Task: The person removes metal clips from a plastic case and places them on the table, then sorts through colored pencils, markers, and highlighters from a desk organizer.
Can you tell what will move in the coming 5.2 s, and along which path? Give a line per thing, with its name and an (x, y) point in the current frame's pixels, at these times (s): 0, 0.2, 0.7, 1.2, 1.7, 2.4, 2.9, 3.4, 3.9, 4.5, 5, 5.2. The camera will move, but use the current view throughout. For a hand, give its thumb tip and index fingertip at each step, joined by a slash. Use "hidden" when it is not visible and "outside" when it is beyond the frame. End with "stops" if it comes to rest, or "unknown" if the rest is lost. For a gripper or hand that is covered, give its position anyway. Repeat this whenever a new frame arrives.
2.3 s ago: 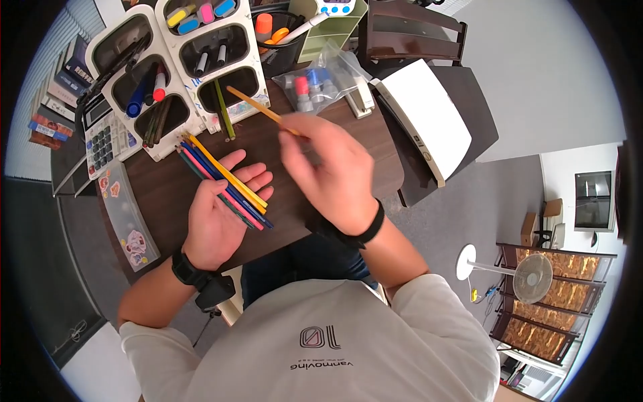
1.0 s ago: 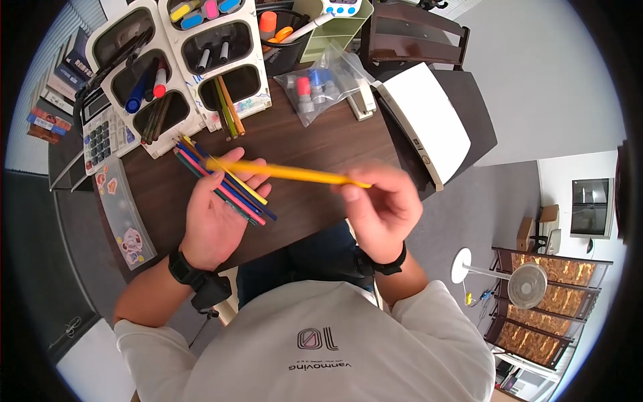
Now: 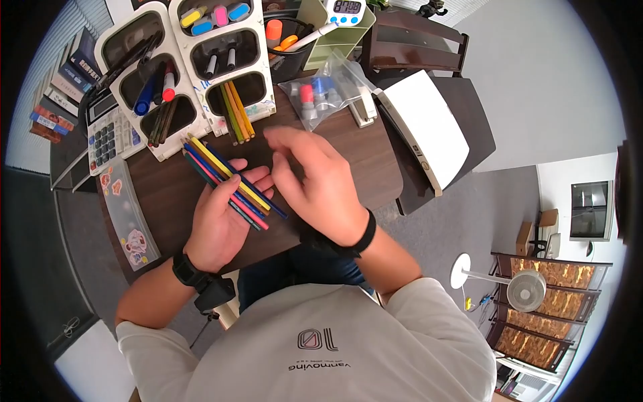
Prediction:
navy blue colored pencil: (244, 182) (238, 174) (303, 144) (246, 115) stops
brown colored pencil: hidden hidden hidden (224, 186) (232, 182) (286, 110) (250, 107) stops
bright blue colored pencil: (221, 178) (222, 178) (209, 172) (213, 199) (212, 190) (217, 190) (231, 180) (239, 177) (285, 192) (255, 104) stops
lemon yellow colored pencil: (229, 174) (229, 172) (225, 183) (221, 193) (233, 188) (225, 184) (233, 181) (233, 177) (242, 182) (232, 172) (232, 172) (243, 172)
pink colored pencil: (225, 189) (224, 184) (213, 184) (229, 202) (241, 196) (224, 188) (229, 181) (224, 180) (230, 187) (236, 178) (230, 175) (235, 178)
dark green colored pencil: (229, 202) (221, 192) (202, 181) (208, 201) (205, 194) (206, 190) (222, 184) (222, 189) (227, 191) (228, 181) (223, 179) (229, 182)
left hand: (232, 177)/(244, 160) (232, 175)/(243, 161) (223, 167)/(234, 179) (214, 168)/(245, 169) (221, 168)/(250, 170) (219, 164)/(232, 185) (222, 180)/(243, 156) (237, 179)/(240, 163) (219, 178)/(240, 160) (236, 181)/(242, 159) (229, 174)/(241, 160) (230, 174)/(245, 154)
right hand: (277, 160)/(275, 133) (275, 207)/(277, 182) (347, 175)/(355, 162) (270, 142)/(260, 116) (279, 186)/(282, 161) (305, 141)/(306, 119) (268, 140)/(261, 114) (269, 206)/(274, 189) (326, 208)/(331, 195) (276, 139)/(269, 110) (269, 204)/(276, 190) (280, 195)/(285, 183)

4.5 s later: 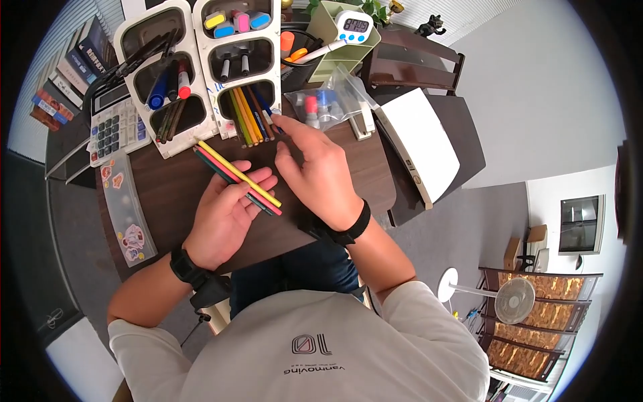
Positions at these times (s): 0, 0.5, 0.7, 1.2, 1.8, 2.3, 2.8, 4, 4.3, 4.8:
lemon yellow colored pencil: (239, 174) (239, 174) (250, 174) (299, 121) (268, 110) stops
pink colored pencil: (239, 181) (234, 178) (239, 181) (242, 176) (247, 176) (256, 178) (272, 126) (230, 119) stops
dark green colored pencil: (233, 183) (228, 181) (233, 184) (239, 181) (241, 178) (245, 181) (238, 180) (258, 203) (298, 124) (271, 109)
left hand: (241, 183)/(248, 162) (236, 176)/(247, 163) (237, 175)/(251, 158) (238, 181)/(247, 161) (241, 177)/(249, 165) (245, 178)/(255, 167) (232, 172)/(248, 167) (218, 176)/(250, 183) (200, 161)/(248, 149) (200, 165)/(245, 143)
right hand: (284, 145)/(279, 117) (273, 207)/(280, 193) (284, 199)/(290, 187) (315, 158)/(323, 135) (286, 152)/(282, 124) (295, 203)/(297, 187) (286, 143)/(285, 126) (291, 228)/(292, 206) (313, 155)/(321, 137) (268, 144)/(282, 119)

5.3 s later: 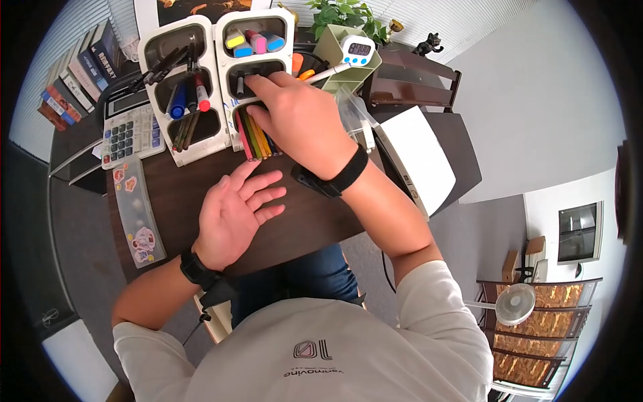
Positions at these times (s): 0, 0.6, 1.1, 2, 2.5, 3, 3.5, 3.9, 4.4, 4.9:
pair of white markers with black caps: (243, 82) (293, 92) (269, 212) (304, 166) (249, 87) (243, 83) stops
yellow highlighter: (235, 40) (235, 40) (235, 40) (235, 40) (235, 40) (235, 40) (278, 64) (329, 97) (271, 197) (297, 203)
blue highlighter: (242, 50) (242, 50) (242, 50) (242, 50) (242, 50) (242, 50) (278, 79) (317, 113) (259, 208) (274, 210)
pink highlighter: (258, 43) (258, 43) (258, 43) (258, 43) (258, 43) (270, 63) (285, 88) (300, 112) (244, 212) (260, 220)
blue highlighter: (274, 43) (274, 43) (274, 43) (274, 43) (274, 43) hidden hidden hidden (234, 211) (255, 221)
left hand: (219, 173)/(261, 159) (265, 197)/(282, 184) (281, 218)/(286, 208) (253, 193)/(291, 180) (253, 188)/(286, 185) (254, 189)/(287, 188) (254, 189)/(287, 187) (265, 208)/(296, 190) (275, 211)/(283, 190) (279, 225)/(282, 194)
right hand: (255, 108)/(262, 95) (321, 114)/(324, 92) (309, 217)/(300, 205) (335, 196)/(340, 173) (262, 104)/(260, 84) (266, 66)/(251, 30) (264, 54)/(242, 39) (360, 163)/(381, 127) (292, 230)/(305, 204) (297, 218)/(303, 199)

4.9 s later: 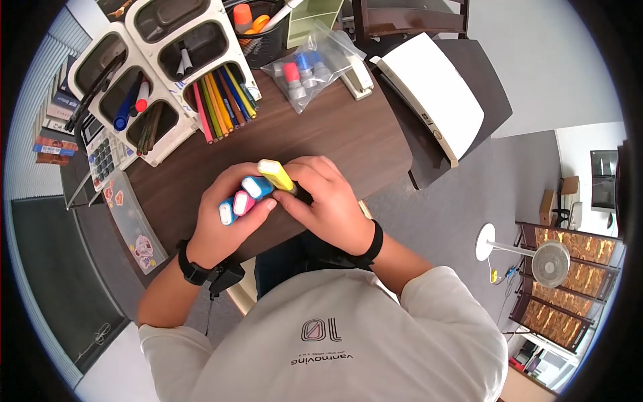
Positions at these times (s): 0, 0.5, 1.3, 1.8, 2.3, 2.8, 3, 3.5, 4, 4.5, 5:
yellow highlighter: (278, 176) (294, 160) (275, 177) (294, 155) (266, 190) (210, 13) (176, 25) (160, 29) stops
blue highlighter: (258, 187) (246, 172) (235, 173) (274, 154) (239, 184) (246, 178) (250, 176) (244, 178) (252, 165) (184, 19) (178, 19)
pink highlighter: (244, 202) (221, 180) (213, 179) (228, 177) (225, 193) (237, 188) (243, 185) (229, 185) (226, 188) (234, 180) (235, 196)
blue highlighter: (228, 211) (213, 196) (209, 194) (217, 191) (212, 204) (211, 208) (214, 206) (200, 207) (195, 210) (203, 200) (180, 217)
left hand: (265, 204)/(261, 168) (258, 190)/(244, 165) (246, 186)/(244, 159) (236, 178)/(245, 139) (261, 195)/(259, 169) (254, 194)/(248, 169) (257, 196)/(251, 169) (249, 194)/(244, 164) (232, 188)/(226, 155) (242, 187)/(243, 160) (199, 194)/(229, 187)
right hand: (282, 194)/(282, 171) (285, 193)/(289, 154) (273, 206)/(274, 160) (288, 190)/(291, 162) (281, 201)/(270, 172) (218, 29)/outside (177, 35)/(167, 20) (200, 140)/(202, 112) (285, 174)/(287, 148) (178, 33)/(162, 16) (247, 232)/(244, 197)

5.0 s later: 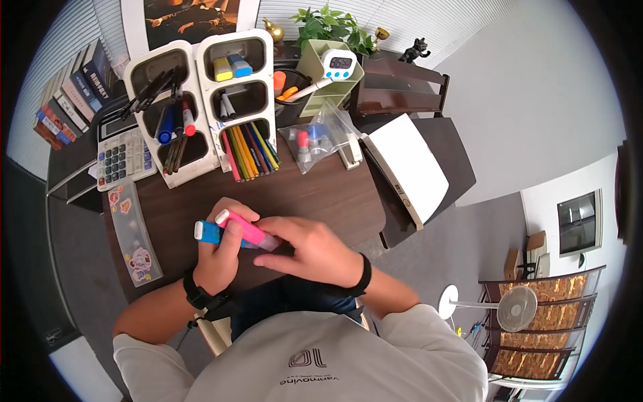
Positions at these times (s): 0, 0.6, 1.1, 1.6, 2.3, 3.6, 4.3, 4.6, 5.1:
pink highlighter: (247, 230) (271, 63) (253, 63) stops
blue highlighter: (215, 233) (233, 231) (228, 234) (271, 180) hidden (219, 62) stops
bunch of black pencils: (152, 92) (152, 92) (152, 92) (152, 92) (152, 92) (194, 243) (261, 230) (287, 214) (296, 204)
left hand: (233, 218)/(253, 220) (242, 212)/(261, 212) (209, 208)/(250, 209) (222, 226)/(269, 207) (238, 211)/(272, 213) (219, 226)/(229, 240) (279, 237)/(276, 227) (300, 240)/(295, 225) (277, 229)/(276, 222)
right hand: (260, 259)/(262, 231) (285, 96)/(290, 66) (254, 204)/(269, 192) (299, 199)/(308, 168) (194, 92)/(160, 67) (305, 223)/(301, 200) (278, 254)/(275, 222) (310, 217)/(293, 212) (328, 193)/(309, 194)

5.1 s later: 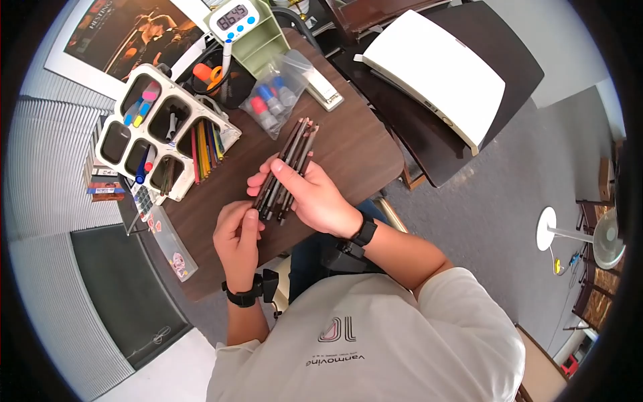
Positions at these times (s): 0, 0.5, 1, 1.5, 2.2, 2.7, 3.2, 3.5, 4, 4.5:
bunch of black pencils: (287, 171) (294, 171) (295, 172) stops
black pencil: (276, 169) (109, 203) (110, 163) stops
black pencil: hidden hidden hidden (271, 177) (95, 198) (106, 174) (104, 169) stops
dark gray pencil: hidden hidden hidden hidden hidden hidden (279, 173) (184, 212) (102, 176) (106, 165)
left hand: (251, 212)/(253, 203) (107, 244)/(98, 238) (113, 181)/(105, 174) (269, 231)/(258, 222) (93, 227)/(86, 221) (112, 181)/(102, 177) (269, 229)/(261, 221) (156, 254)/(152, 250) (103, 191)/(96, 188) (203, 224)/(196, 224)

